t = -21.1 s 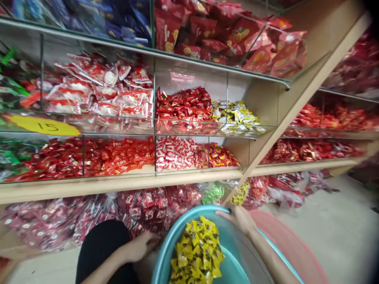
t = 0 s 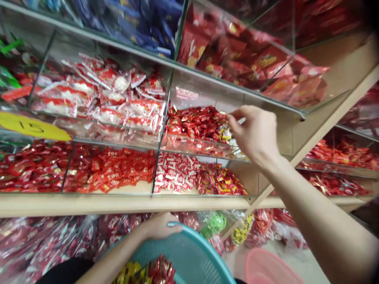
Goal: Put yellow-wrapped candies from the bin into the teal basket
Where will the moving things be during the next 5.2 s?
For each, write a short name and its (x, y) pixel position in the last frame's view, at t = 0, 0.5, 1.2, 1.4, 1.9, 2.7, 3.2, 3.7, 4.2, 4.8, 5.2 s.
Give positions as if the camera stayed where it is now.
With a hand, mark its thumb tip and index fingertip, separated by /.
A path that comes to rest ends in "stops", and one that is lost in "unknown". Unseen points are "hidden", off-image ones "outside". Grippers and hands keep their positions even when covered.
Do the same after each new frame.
teal plastic basket: (169, 262) outside outside outside (168, 249) (169, 248) (169, 245) (170, 247) (171, 258) outside outside
small red-wrapped candy: hidden (172, 245) (167, 263) (166, 261) hidden hidden hidden hidden hidden hidden hidden
small red-wrapped candy: hidden hidden hidden hidden hidden hidden hidden hidden (214, 133) (228, 139) (166, 257)
left hand: (183, 227)/(174, 234) (183, 229)/(173, 236) (180, 233)/(175, 236) (173, 230)/(163, 237) stops
right hand: (231, 117)/(230, 121) (177, 240)/(175, 246) (168, 259)/(168, 257) (169, 257)/(168, 257) (229, 140)/(223, 138) (217, 140)/(221, 137) (221, 138)/(217, 135) (212, 139)/(211, 136) (212, 141)/(214, 141) (233, 153)/(228, 151) (169, 261)/(172, 263)

